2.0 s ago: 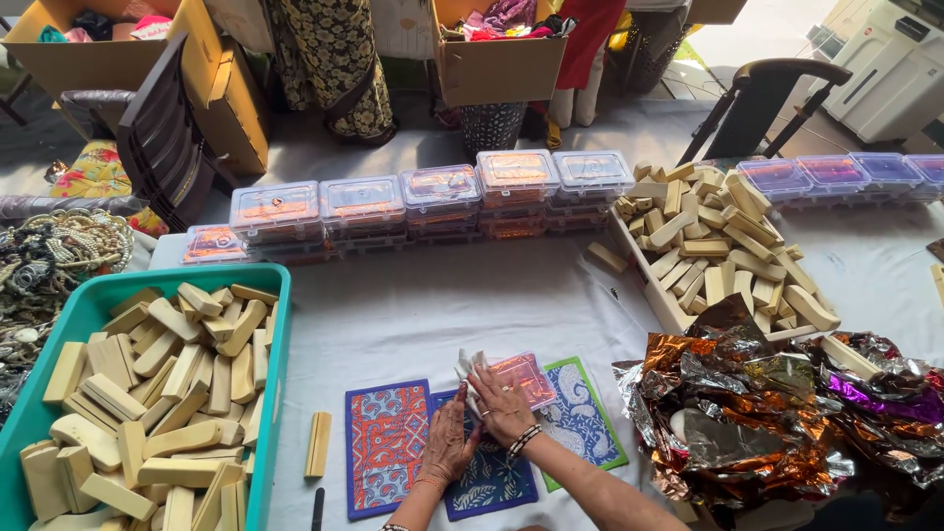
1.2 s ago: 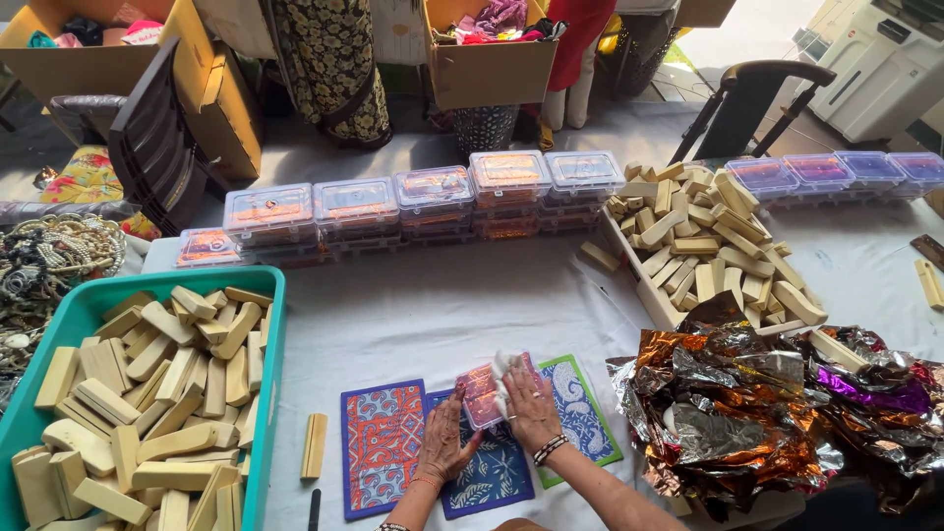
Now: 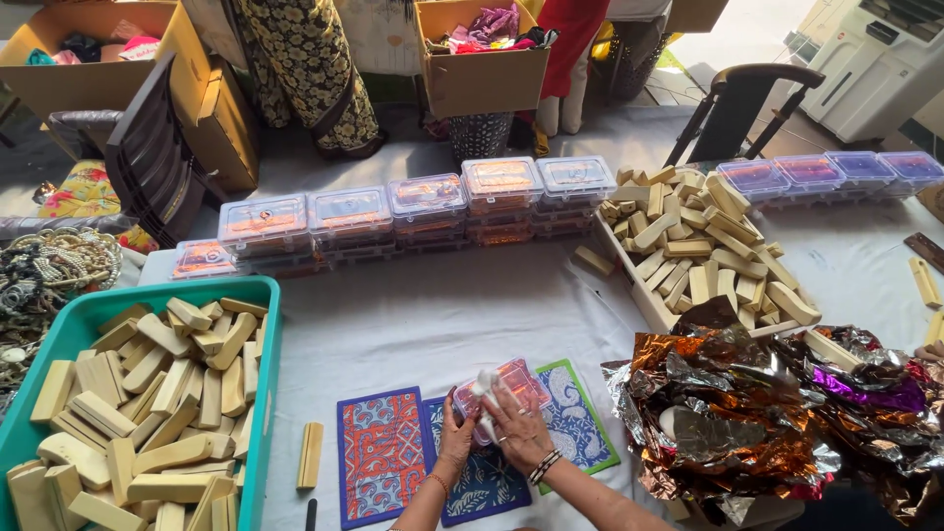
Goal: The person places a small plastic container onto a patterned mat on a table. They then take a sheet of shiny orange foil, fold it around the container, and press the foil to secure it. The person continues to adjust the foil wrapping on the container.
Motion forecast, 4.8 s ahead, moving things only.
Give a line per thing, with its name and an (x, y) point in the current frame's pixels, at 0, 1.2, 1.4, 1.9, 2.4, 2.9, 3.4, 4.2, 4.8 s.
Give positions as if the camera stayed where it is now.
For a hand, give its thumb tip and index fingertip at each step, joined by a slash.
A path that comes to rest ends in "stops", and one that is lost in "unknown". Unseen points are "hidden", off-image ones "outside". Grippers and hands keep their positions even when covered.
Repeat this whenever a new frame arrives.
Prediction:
white wiping cloth: (487, 395) (501, 377) (508, 402) (491, 372) (531, 376) (533, 386) (535, 396) (492, 379) (536, 378)
left hand: (478, 408)/(456, 385) (475, 406)/(457, 385) (476, 407)/(458, 385) (471, 407)/(454, 385) (491, 422)/(453, 386) (484, 420)/(453, 384) (481, 416)/(459, 390) (473, 409)/(459, 390) (485, 418)/(459, 389)
right hand: (494, 426)/(482, 395) (486, 398)/(485, 367) (501, 432)/(492, 400) (478, 398)/(478, 364) (518, 388)/(521, 359) (491, 380)/(489, 354) (528, 405)/(534, 376) (475, 406)/(477, 371) (529, 395)/(528, 366)

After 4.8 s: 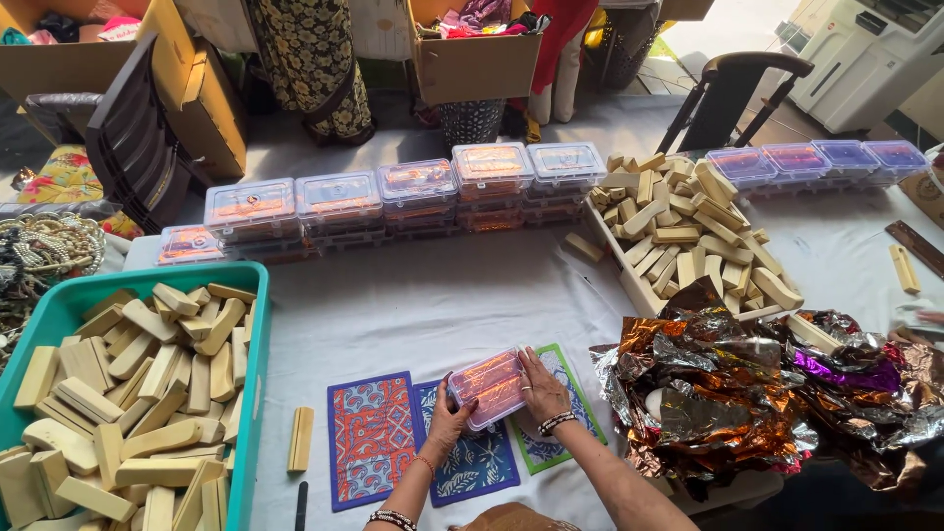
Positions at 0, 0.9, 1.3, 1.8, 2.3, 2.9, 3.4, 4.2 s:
white wiping cloth: (528, 361) (480, 385) (519, 361) (505, 382) (535, 389) (531, 370) (546, 398) (517, 358)
right hand: (522, 378)/(521, 349) (478, 422)/(481, 387) (505, 383)/(507, 354) (498, 414)/(492, 384) (535, 399)/(539, 378) (528, 378)/(534, 365) (546, 409)/(549, 403) (506, 377)/(512, 347)

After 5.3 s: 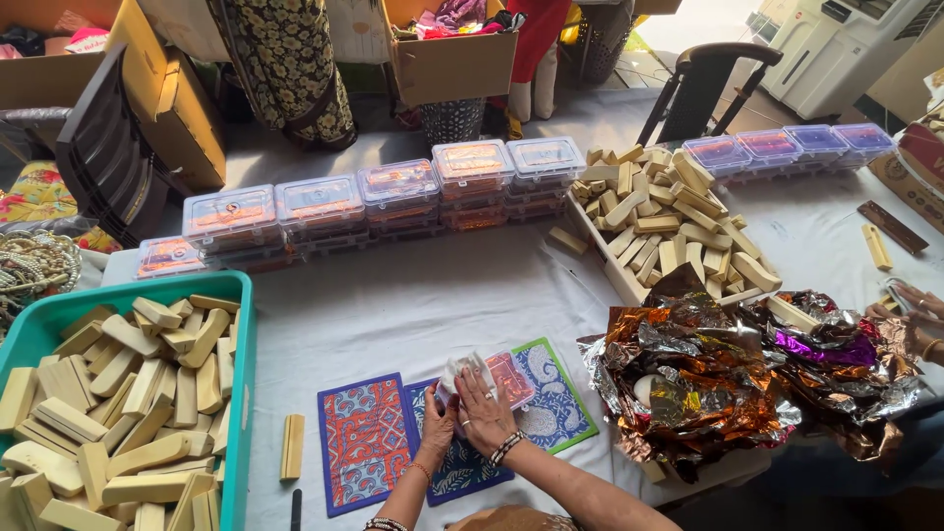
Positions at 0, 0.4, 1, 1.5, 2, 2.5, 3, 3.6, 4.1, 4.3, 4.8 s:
white wiping cloth: (465, 378) (512, 373) (466, 377) (474, 362) (504, 356) (482, 379) (498, 347) (501, 345) (480, 383) (510, 363) (484, 376)
right hand: (460, 409)/(458, 375) (509, 403)/(505, 374) (463, 412)/(459, 380) (463, 391)/(463, 359) (495, 379)/(497, 347) (475, 410)/(470, 380) (509, 366)/(500, 344) (498, 366)/(497, 338) (477, 419)/(470, 386) (500, 385)/(499, 355) (478, 408)/(473, 376)

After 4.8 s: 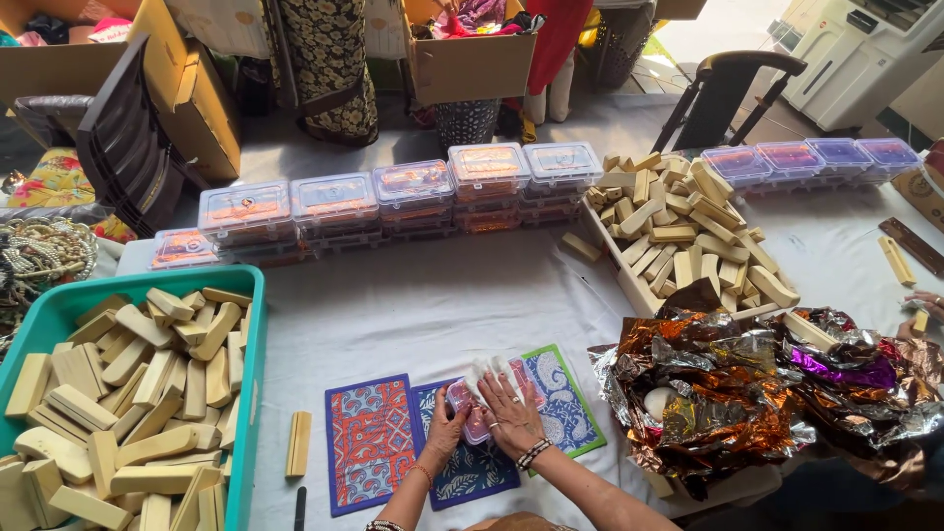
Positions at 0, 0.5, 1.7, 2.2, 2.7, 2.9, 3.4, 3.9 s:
white wiping cloth: (491, 381) (532, 367) (510, 381) (473, 384) (515, 374) (493, 373) (522, 379) (495, 387)
right hand: (484, 413)/(480, 380) (526, 378)/(534, 358) (501, 418)/(494, 385) (467, 418)/(467, 383) (508, 405)/(503, 372) (482, 403)/(486, 368) (511, 413)/(508, 379) (486, 426)/(480, 391)

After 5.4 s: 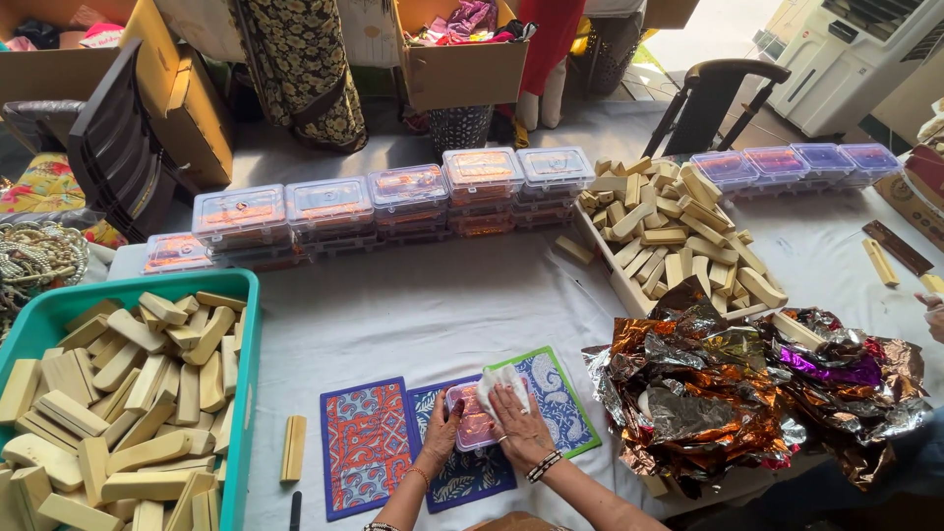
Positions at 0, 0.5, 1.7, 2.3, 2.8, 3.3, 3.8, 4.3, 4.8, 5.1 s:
white wiping cloth: (501, 389) (478, 392) (493, 389) (492, 389) (495, 389) (512, 385) (489, 374) (503, 368) (470, 393) (512, 374)
left hand: (462, 400)/(458, 386) (462, 400)/(457, 385) (465, 399)/(458, 384) (462, 400)/(456, 385) (462, 403)/(455, 385) (464, 401)/(459, 388) (453, 400)/(444, 389) (454, 400)/(444, 389) (438, 397)/(443, 388) (452, 399)/(446, 391)
right hand: (492, 429)/(487, 391) (469, 434)/(471, 393) (482, 424)/(480, 389) (481, 425)/(480, 389) (491, 430)/(485, 394) (509, 420)/(500, 386) (482, 406)/(479, 372) (502, 401)/(490, 372) (468, 434)/(459, 396) (506, 407)/(497, 374)

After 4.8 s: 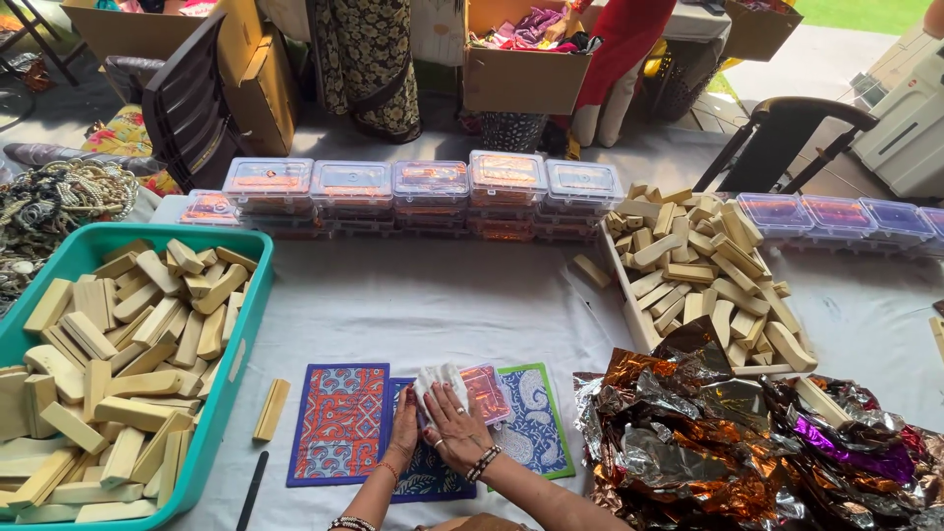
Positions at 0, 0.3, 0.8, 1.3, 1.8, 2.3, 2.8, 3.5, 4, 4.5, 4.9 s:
white wiping cloth: (440, 389) (487, 380) (446, 392) (466, 365) (474, 380) (435, 382) (479, 355) (431, 391) (483, 369) (445, 376) (440, 367)
left hand: (410, 388)/(421, 380) (423, 392)/(422, 384) (425, 393)/(423, 382) (426, 393)/(421, 382) (426, 395)/(422, 382) (420, 395)/(418, 381) (430, 395)/(422, 382) stops
right hand: (429, 430)/(429, 391) (474, 411)/(473, 377) (433, 434)/(435, 395) (447, 393)/(460, 359) (460, 415)/(459, 379) (417, 419)/(421, 381) (468, 376)/(472, 351) (437, 418)/(436, 386) (478, 394)/(481, 363) (463, 403)/(455, 374) (443, 388)/(439, 362)

